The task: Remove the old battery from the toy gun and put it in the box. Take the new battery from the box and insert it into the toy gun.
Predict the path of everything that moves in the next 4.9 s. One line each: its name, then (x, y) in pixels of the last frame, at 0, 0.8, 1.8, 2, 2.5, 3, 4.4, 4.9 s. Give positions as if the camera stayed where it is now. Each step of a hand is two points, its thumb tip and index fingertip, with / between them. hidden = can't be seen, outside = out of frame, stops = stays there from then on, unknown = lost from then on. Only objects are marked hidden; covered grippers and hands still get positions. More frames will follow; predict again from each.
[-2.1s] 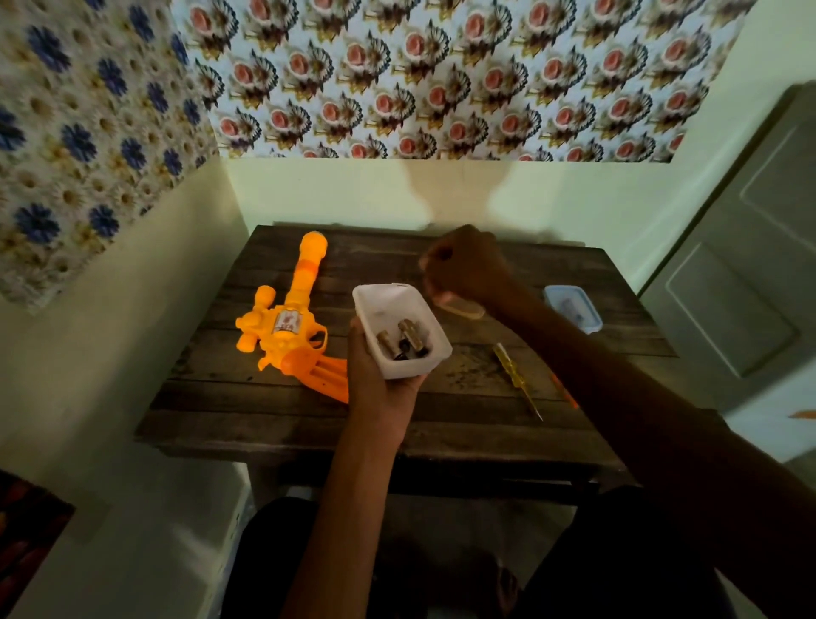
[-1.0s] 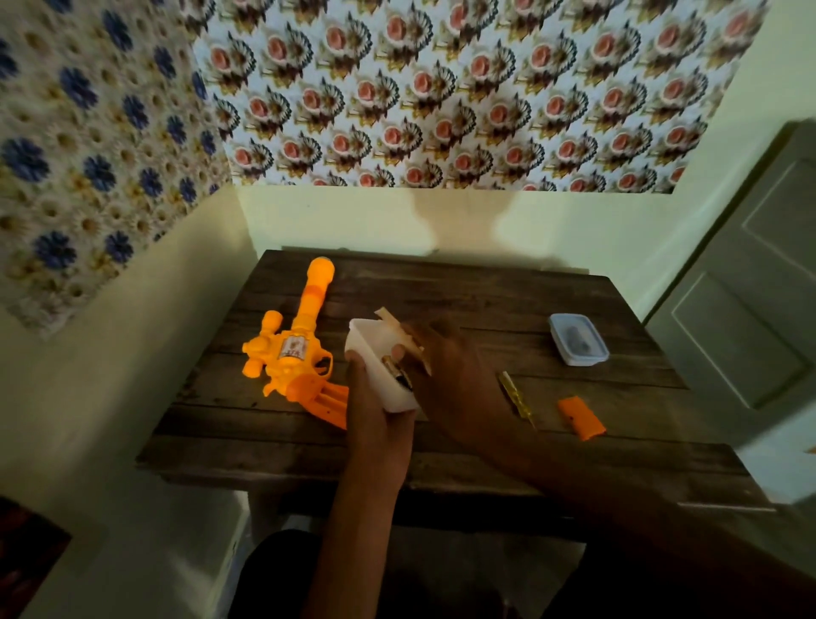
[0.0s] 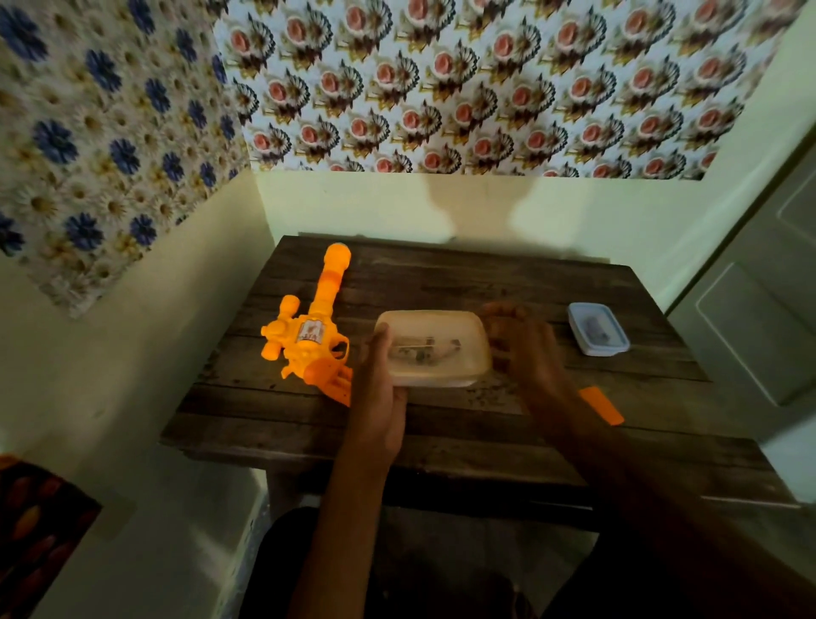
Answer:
larger white plastic box: (432, 357) (476, 341) (456, 270) stops
beige plastic lid: (432, 343) (475, 334) (456, 259) stops
small white plastic box: (597, 333) (597, 333) (597, 333) (597, 333) (575, 318) (448, 361) (383, 334) (434, 339)
blue translucent lid: (598, 327) (598, 327) (598, 327) (598, 327) (578, 310) (457, 358) (478, 387) (473, 391)
gold and black battery: hidden hidden hidden hidden hidden hidden (385, 330) (435, 344)
gold and black battery: hidden hidden hidden hidden hidden hidden (385, 346) (437, 359)
gold and black battery: hidden hidden hidden hidden hidden hidden (378, 349) (438, 367)
left hand: (391, 323)/(387, 329) (430, 284)/(443, 308) (416, 287)/(422, 291) (417, 294)/(426, 298) (457, 315)/(470, 317) (426, 326)/(454, 332) (355, 319)/(364, 314) (426, 297)/(417, 305)
right hand: (486, 317)/(469, 317) (525, 287)/(517, 312) (486, 274)/(485, 268) (503, 264)/(494, 281) (549, 331)/(583, 308) (444, 352)/(456, 324) (467, 394)/(471, 387) (453, 318)/(427, 328)

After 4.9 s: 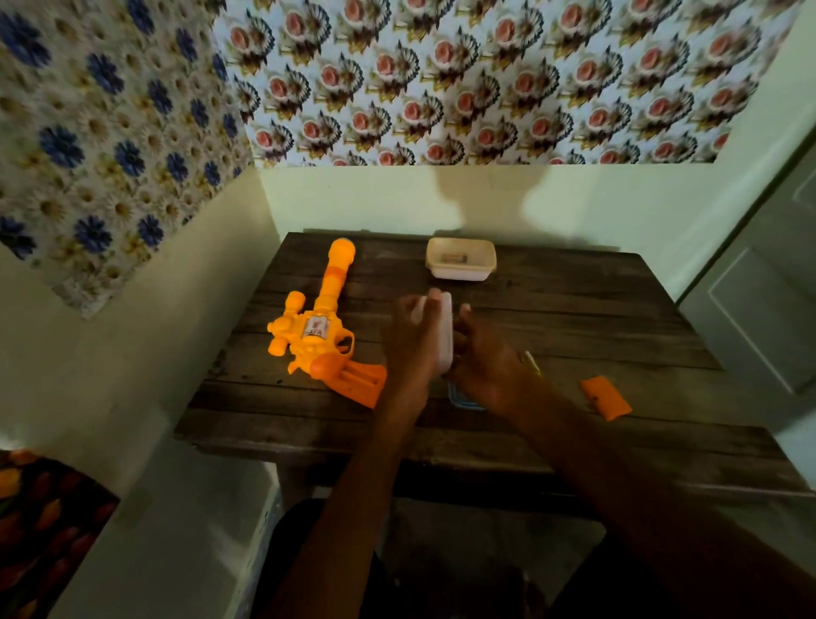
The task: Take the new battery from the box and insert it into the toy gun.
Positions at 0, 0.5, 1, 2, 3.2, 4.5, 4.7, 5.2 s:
orange toy gun: (318, 329) (318, 329) (318, 329) (318, 329) (335, 324) (336, 325) (337, 326) (344, 325)
small white plastic box: (437, 332) (422, 321) (483, 311) (523, 315) stops
gold and black battery: (439, 337) (490, 351) hidden hidden (435, 367) (398, 341) (383, 347) hidden
gold and black battery: (441, 351) (495, 364) hidden hidden (450, 375) (426, 343) (408, 348) hidden
gold and black battery: (442, 359) (505, 376) hidden hidden (464, 381) hidden hidden hidden
left hand: (429, 290)/(420, 299) (393, 292)/(397, 302) (434, 326)/(438, 339) (369, 352)/(366, 347) (359, 348)/(350, 339) (359, 353)/(351, 341) (359, 351)/(353, 340) (366, 353)/(367, 341)
right hand: (456, 311)/(431, 321) (484, 337)/(467, 337) (501, 326)/(501, 339) (428, 382)/(429, 376) (428, 353)/(419, 357) (395, 336)/(385, 328) (380, 344)/(373, 334) (384, 387)/(375, 368)

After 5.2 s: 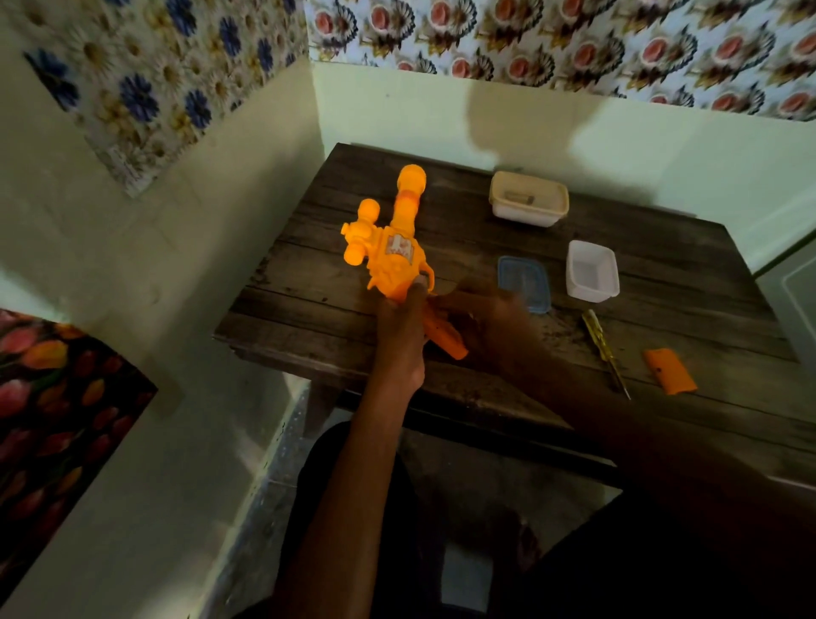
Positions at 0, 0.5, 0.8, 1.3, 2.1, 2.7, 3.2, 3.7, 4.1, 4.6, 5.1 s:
gold and black battery: hidden hidden hidden (466, 318) (445, 299) (443, 311) (442, 319) (442, 320) hidden hidden hidden
gold and black battery: hidden hidden hidden hidden (464, 293) (480, 312) (493, 328) (478, 304) (450, 304) (439, 312) (434, 317)
gold and black battery: hidden hidden hidden hidden (477, 298) (493, 316) (507, 332) (500, 325) (491, 321) (480, 316) (469, 312)
left hand: (423, 283)/(426, 270) (423, 286)/(422, 271) (426, 282)/(420, 274) (422, 285)/(419, 278) (422, 286)/(417, 272) (426, 286)/(420, 275) (419, 288)/(412, 272) (417, 288)/(408, 274) (420, 289)/(413, 273) stops
right hand: (439, 322)/(431, 300) (440, 322)/(432, 311) (436, 313)/(433, 305) (485, 316)/(476, 303) (450, 306)/(444, 283) (438, 337)/(432, 321) (489, 302)/(471, 297) (477, 299)/(462, 293) (444, 286)/(434, 285) (440, 300)/(432, 280) (437, 315)/(431, 301)

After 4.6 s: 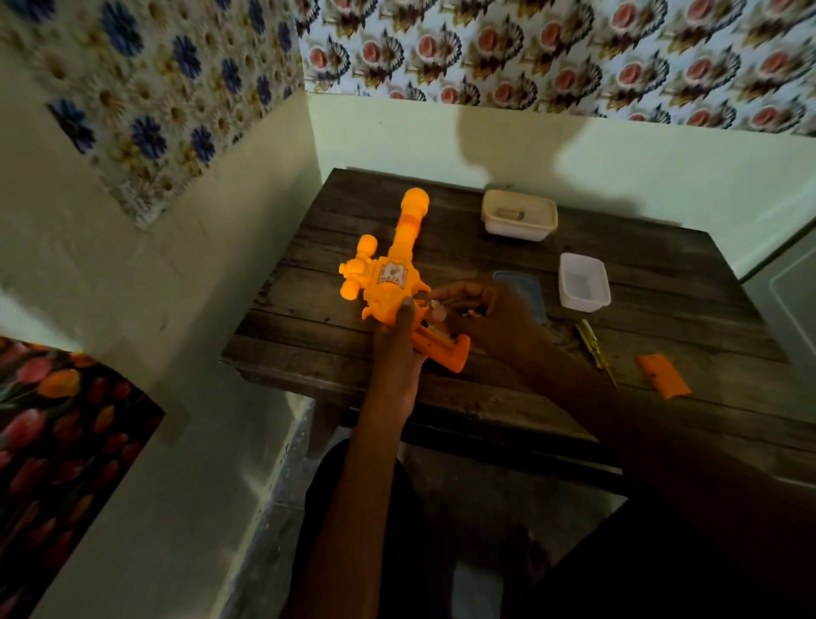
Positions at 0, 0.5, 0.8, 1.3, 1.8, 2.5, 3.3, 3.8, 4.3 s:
gold and black battery: (477, 330) (466, 326) (466, 326) (465, 326) (457, 290) (452, 330) (438, 335) stops
right hand: (438, 317)/(430, 297) (435, 331)/(429, 317) (429, 338)/(429, 340) (444, 341)/(438, 333) (448, 293)/(449, 306) (446, 318)/(435, 302) (447, 347)/(438, 340) (449, 356)/(459, 335) (511, 355)/(515, 352)

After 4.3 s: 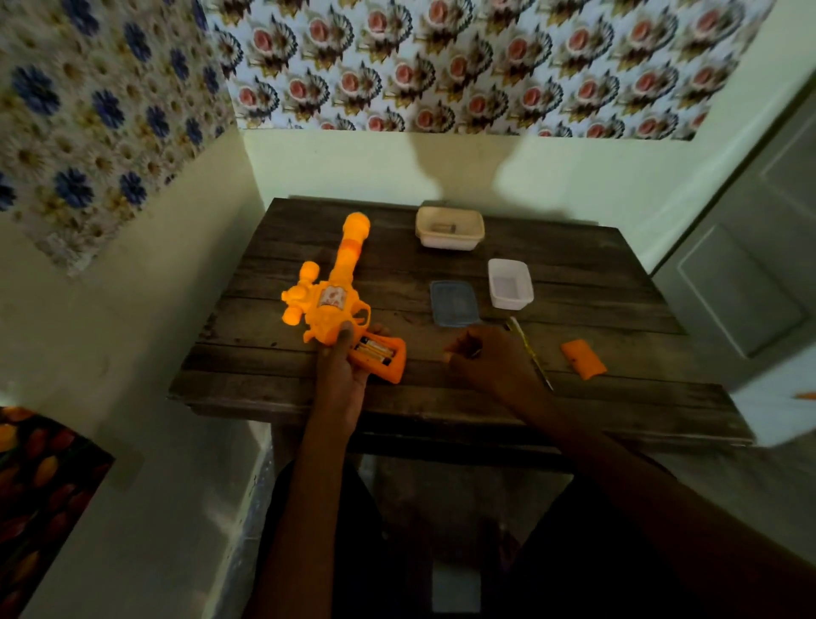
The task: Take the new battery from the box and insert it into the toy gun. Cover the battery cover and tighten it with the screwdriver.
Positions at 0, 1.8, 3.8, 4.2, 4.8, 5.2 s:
orange battery cover: (583, 359) (585, 362) (372, 346) (382, 353) stops
right hand: (446, 357)/(449, 353) (573, 364)/(585, 345) (376, 354)/(374, 340) (413, 350)/(413, 335) (553, 348)/(551, 348) (547, 347)/(548, 350)

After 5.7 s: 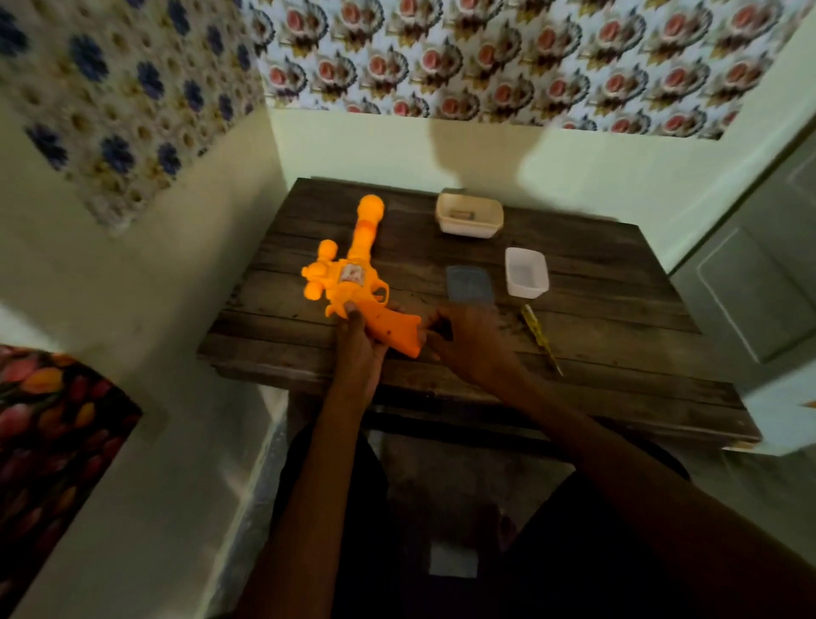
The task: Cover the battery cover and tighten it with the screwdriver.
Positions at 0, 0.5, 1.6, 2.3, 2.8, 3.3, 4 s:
yellow screwdriver: (539, 336) (539, 336) (533, 318) (418, 287) (411, 287) (408, 288) (397, 304)
left hand: (352, 307)/(363, 300) (354, 303)/(360, 294) (358, 303)/(359, 297) (356, 303)/(358, 297) (357, 306)/(358, 300) (360, 292)/(354, 297) (362, 287)/(363, 291)
right hand: (424, 338)/(422, 336) (401, 329)/(398, 329) (525, 322)/(532, 313) (409, 291)/(412, 243) (413, 289)/(407, 240) (405, 292)/(403, 246) (410, 294)/(386, 279)

